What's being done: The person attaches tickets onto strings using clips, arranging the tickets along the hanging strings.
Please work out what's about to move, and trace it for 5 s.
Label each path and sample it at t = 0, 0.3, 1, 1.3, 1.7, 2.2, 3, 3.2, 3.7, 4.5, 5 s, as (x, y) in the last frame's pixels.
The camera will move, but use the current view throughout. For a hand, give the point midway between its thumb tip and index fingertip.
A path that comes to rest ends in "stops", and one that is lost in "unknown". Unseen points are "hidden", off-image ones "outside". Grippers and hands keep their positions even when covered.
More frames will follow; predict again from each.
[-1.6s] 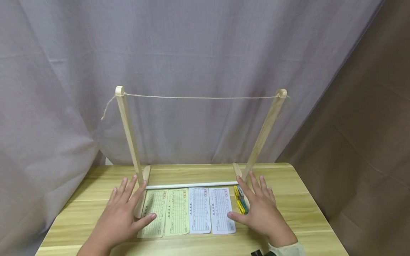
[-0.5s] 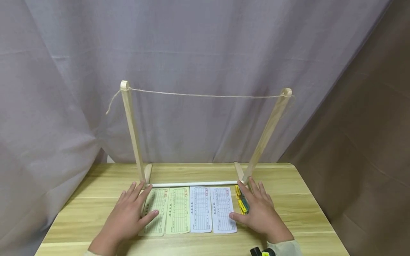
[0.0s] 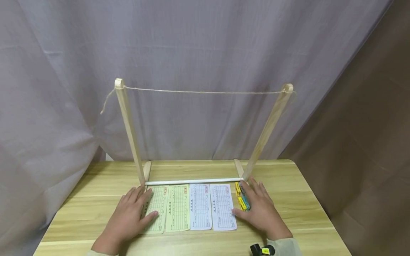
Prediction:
blue clip: (246, 203) (246, 203) (246, 203) (245, 200) (245, 201) (247, 206) (263, 189) (263, 190) (255, 192) (253, 193) (246, 191)
left hand: (162, 199) (161, 200) (161, 201) (162, 203) (163, 205) (163, 203) (158, 205) (158, 206) (159, 207) (159, 204) (159, 201)
right hand: (243, 193) (249, 191) (256, 203) (256, 205) (255, 208) (259, 205) (275, 190) (275, 188) (265, 191) (262, 192) (256, 188)

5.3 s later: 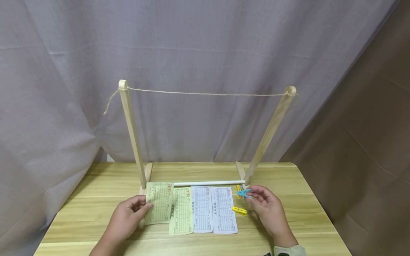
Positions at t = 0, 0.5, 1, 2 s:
green paper ticket: (159, 203) (163, 198) (160, 187) (155, 164)
blue clip: (244, 193) (234, 188) (229, 176) (213, 158)
left hand: (160, 203) (163, 197) (160, 187) (153, 163)
right hand: (254, 192) (245, 187) (239, 174) (225, 155)

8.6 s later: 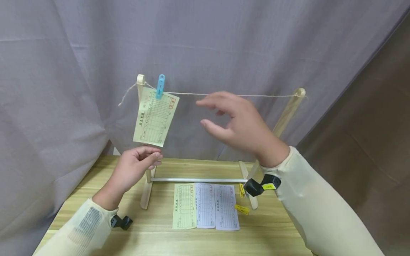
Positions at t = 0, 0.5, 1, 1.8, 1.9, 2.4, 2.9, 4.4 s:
left hand: (169, 153) (169, 156) (172, 163) (186, 181) (186, 183) (186, 190) (186, 193) (186, 199)
right hand: (207, 114) (229, 144) (240, 162) (250, 185) (249, 187) (250, 199) (251, 203) (250, 212)

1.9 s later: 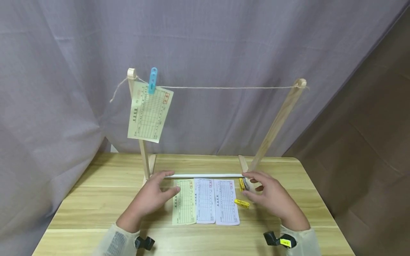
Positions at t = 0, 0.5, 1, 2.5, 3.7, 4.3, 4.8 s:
yellow clip: (242, 203) (242, 203) (242, 203) (243, 205) (237, 191) (237, 187) (233, 186)
left hand: (184, 179) (185, 186) (184, 189) (185, 195) (180, 189) (182, 190) (187, 188)
right hand: (248, 182) (249, 194) (250, 198) (250, 206) (244, 192) (245, 187) (242, 186)

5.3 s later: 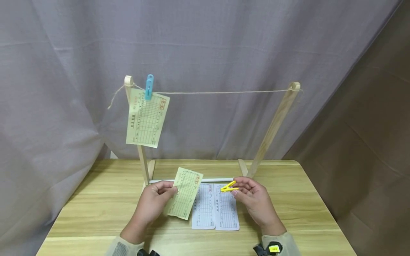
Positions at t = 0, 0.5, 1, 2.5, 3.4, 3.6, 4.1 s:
green paper ticket: (183, 193) (186, 181) (183, 170) (189, 132) (191, 124) stops
yellow clip: (229, 187) (230, 172) (227, 160) (208, 101) (192, 86) stops
left hand: (185, 186) (185, 180) (179, 167) (183, 129) (186, 120) stops
right hand: (240, 186) (241, 168) (237, 157) (220, 97) (203, 78) (202, 77) (198, 80)

